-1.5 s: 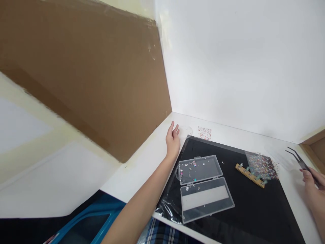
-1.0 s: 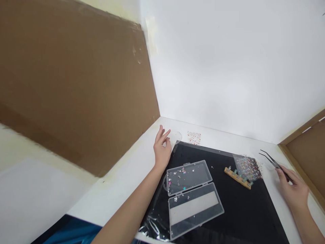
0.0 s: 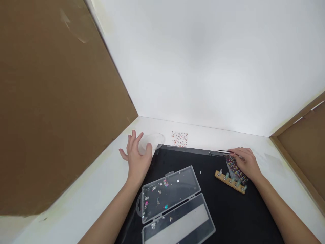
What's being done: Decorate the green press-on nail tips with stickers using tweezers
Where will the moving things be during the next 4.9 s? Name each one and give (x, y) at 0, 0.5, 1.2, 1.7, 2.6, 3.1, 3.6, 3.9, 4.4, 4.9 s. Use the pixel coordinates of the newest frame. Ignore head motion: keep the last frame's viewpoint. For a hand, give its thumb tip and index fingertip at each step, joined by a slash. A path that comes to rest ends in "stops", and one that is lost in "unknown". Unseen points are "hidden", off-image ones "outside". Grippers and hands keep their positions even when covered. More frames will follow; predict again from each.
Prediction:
curved metal tweezers: (227, 152) (227, 153) (227, 153) (228, 153) (253, 170) (248, 174) (246, 175) (246, 174) (252, 174) (234, 181)
left hand: (150, 142)/(147, 134) (150, 143)/(147, 134) (150, 144)/(147, 135) (151, 144)/(147, 135) (154, 144)/(149, 136) (156, 143)/(149, 136) (156, 144)/(148, 135) (156, 144)/(148, 136) (154, 145)/(149, 136) (153, 146)/(151, 136)
right hand: (229, 157)/(229, 150) (228, 157)/(229, 151) (229, 158)/(229, 151) (229, 157)/(230, 150) (260, 175)/(254, 171) (255, 177)/(249, 172) (253, 176)/(248, 172) (253, 176)/(247, 170) (257, 177)/(251, 171) (244, 182)/(236, 176)

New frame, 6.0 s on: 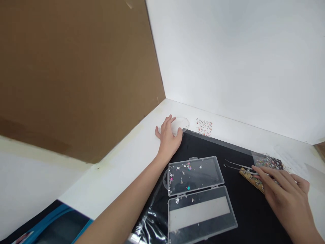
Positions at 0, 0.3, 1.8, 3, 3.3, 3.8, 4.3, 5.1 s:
curved metal tweezers: (250, 169) (250, 170) (249, 170) (249, 170) (250, 170) (290, 185) (293, 186) (291, 183)
right hand: (265, 177)/(252, 168) (265, 176)/(253, 169) (263, 174)/(252, 169) (262, 175)/(251, 166) (264, 175)/(254, 164) (308, 194)/(298, 178) (306, 192)/(299, 177) (302, 190)/(293, 176)

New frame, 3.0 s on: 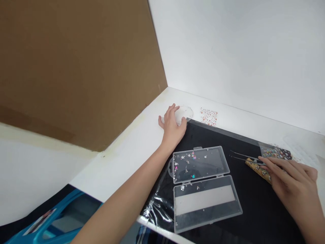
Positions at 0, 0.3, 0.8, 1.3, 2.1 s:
curved metal tweezers: (256, 161) (258, 160) (301, 176) (304, 177) (301, 174)
right hand: (270, 166)/(259, 157) (272, 166)/(263, 155) (321, 186)/(314, 169) (318, 184)/(314, 168) (313, 181)/(306, 167)

